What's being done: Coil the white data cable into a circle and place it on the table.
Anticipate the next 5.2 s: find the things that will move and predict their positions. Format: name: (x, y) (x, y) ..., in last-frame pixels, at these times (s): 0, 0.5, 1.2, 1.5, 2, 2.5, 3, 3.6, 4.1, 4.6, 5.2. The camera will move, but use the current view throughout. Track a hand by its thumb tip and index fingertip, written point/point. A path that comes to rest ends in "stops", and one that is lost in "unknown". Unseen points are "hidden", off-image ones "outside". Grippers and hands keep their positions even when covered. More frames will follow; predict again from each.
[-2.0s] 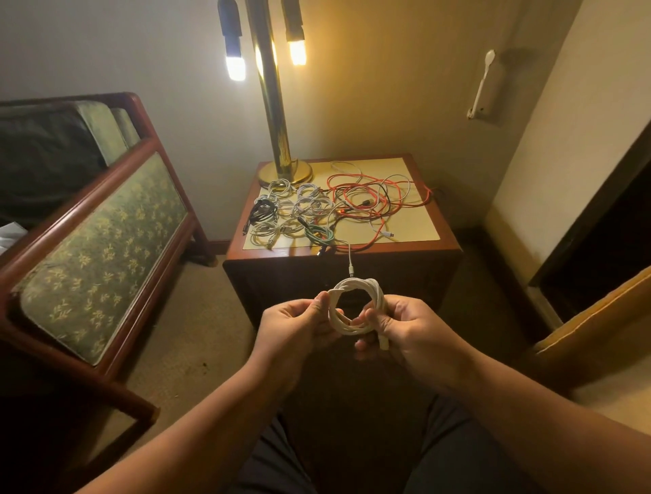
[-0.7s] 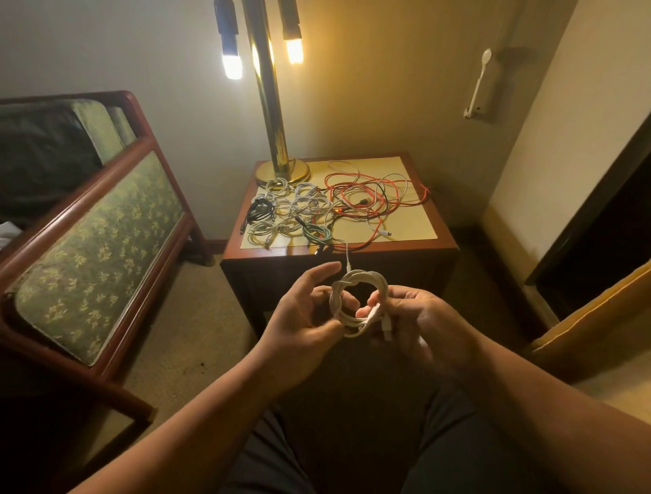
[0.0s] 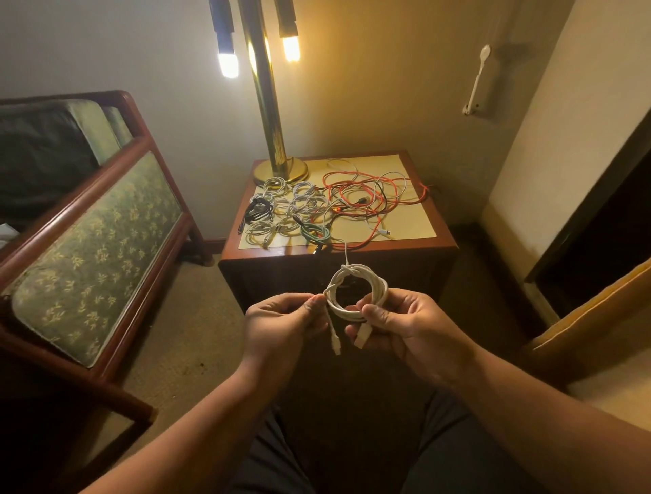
thick white data cable: (356, 292) (348, 305) (356, 302) (358, 298) (344, 299) (348, 309) (357, 294) (353, 287) (348, 236) (357, 215) (362, 221)
left hand: (317, 306)/(321, 303) (325, 308)/(325, 303) (355, 318)/(329, 293) (356, 318)/(341, 297) (347, 316)/(335, 296) (343, 297)/(346, 304) (345, 300)/(347, 302) (348, 298)/(344, 294) (336, 244)/(330, 232) (343, 211)/(353, 207) (375, 210)/(364, 213)
right hand: (369, 310)/(355, 307) (357, 324)/(349, 322) (369, 312)/(362, 298) (377, 304)/(372, 288) (373, 297)/(358, 293) (366, 301)/(372, 294) (388, 278)/(393, 284) (385, 271)/(387, 275) (400, 232)/(407, 220) (394, 217)/(399, 206) (397, 215)/(398, 206)

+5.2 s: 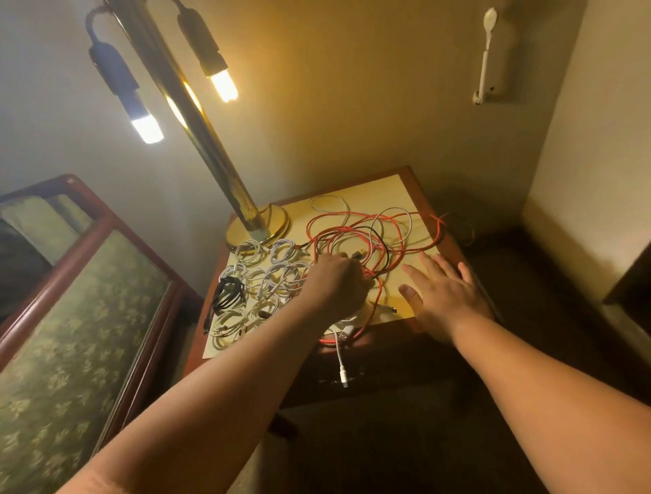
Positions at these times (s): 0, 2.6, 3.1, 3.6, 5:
thin white data cable: (361, 247) hidden (319, 164) (340, 94) hidden
right hand: (402, 281)/(403, 259) (342, 234)/(377, 210) (354, 182)/(341, 204) (350, 157)/(328, 160) (338, 290)/(325, 297)

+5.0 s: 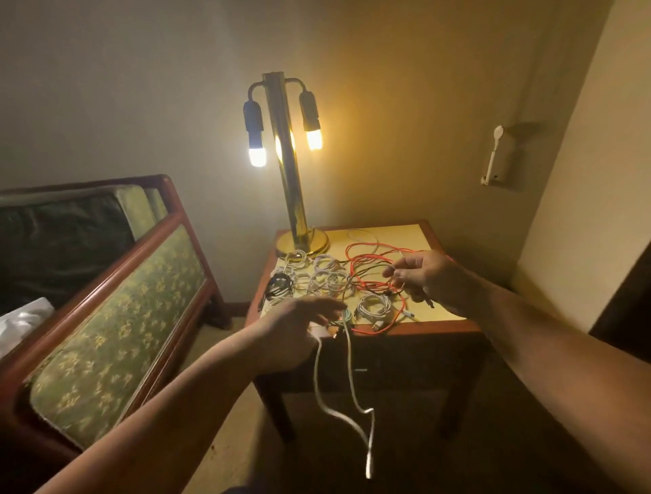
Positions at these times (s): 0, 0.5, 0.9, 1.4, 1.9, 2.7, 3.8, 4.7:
thin white data cable: hidden (349, 441) outside (393, 468) (376, 424) (395, 438) (360, 466) (379, 438)
right hand: (395, 275)/(385, 279) (374, 366)/(362, 391) (375, 441)/(356, 450) (408, 383)/(393, 378) (386, 419)/(369, 437) (405, 383)/(391, 376) (374, 429)/(373, 447) (376, 426)/(364, 450)

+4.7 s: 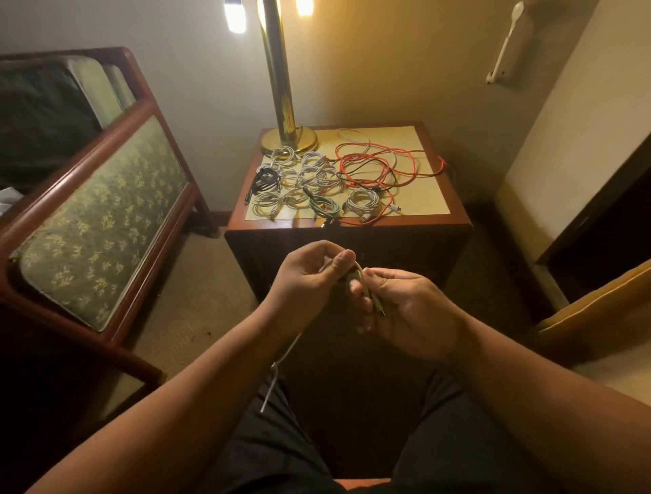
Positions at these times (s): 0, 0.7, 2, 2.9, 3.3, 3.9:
thin white data cable: (363, 283) (400, 295) (375, 288) (367, 299) (375, 293) (373, 301)
left hand: (350, 257)/(353, 267) (388, 305)/(386, 316) (353, 277)/(357, 272) (371, 297)/(370, 298) (371, 285)/(388, 284) (353, 291)/(356, 282)
right hand: (361, 274)/(349, 290) (403, 255)/(388, 273) (379, 259)/(378, 291) (368, 284)/(366, 289) (376, 277)/(373, 284) (378, 292)/(382, 306)

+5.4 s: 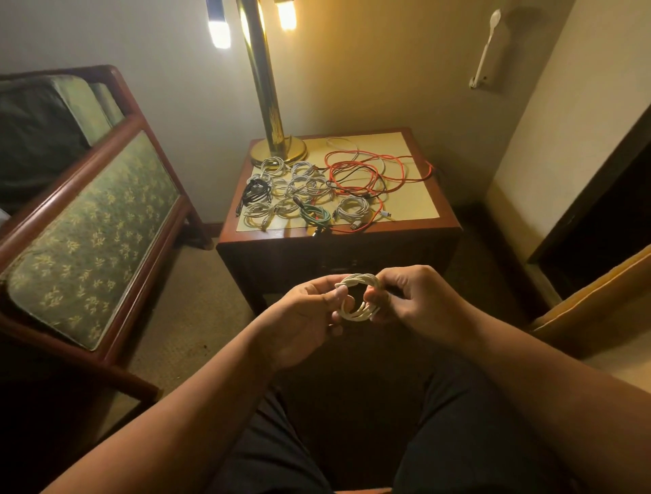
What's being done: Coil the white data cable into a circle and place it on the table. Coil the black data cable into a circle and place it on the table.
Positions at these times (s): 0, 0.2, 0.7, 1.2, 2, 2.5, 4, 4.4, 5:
thin white data cable: (358, 296) (360, 290) (363, 282) (365, 284) (352, 270) (342, 170) (344, 184) stops
black data cable: (360, 180) (360, 180) (360, 180) (360, 180) (360, 180) (360, 180) (364, 167) (362, 162) (358, 153)
red cable: (363, 173) (363, 173) (363, 173) (363, 173) (363, 173) (363, 173) (376, 156) (373, 151) (370, 145)
left hand: (350, 294)/(365, 284) (352, 292)/(370, 279) (331, 288)/(349, 261) (342, 275)/(348, 278) (338, 261)/(340, 268) (333, 165)/(335, 171) (348, 137)/(347, 139) unknown
right hand: (373, 299)/(367, 299) (371, 290)/(365, 297) (376, 281)/(368, 284) (377, 277)/(369, 282) (404, 223)/(411, 209) (389, 191)/(403, 180) (389, 193)/(402, 177) unknown

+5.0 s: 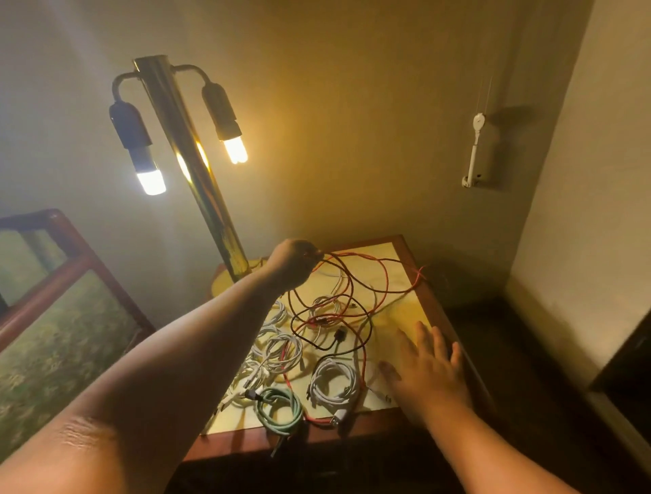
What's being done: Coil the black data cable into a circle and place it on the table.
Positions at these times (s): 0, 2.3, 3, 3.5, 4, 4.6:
black data cable: (331, 316) (292, 252) (290, 221) (251, 347) outside outside
red cable: (349, 292) (321, 307) (325, 336) (333, 342) stops
left hand: (320, 253)/(317, 256) (289, 281)/(277, 277) (293, 235)/(296, 221) unknown
right hand: (381, 355)/(398, 322) (330, 234)/(327, 259) (305, 310)/(313, 292) (294, 283)/(276, 315) outside outside

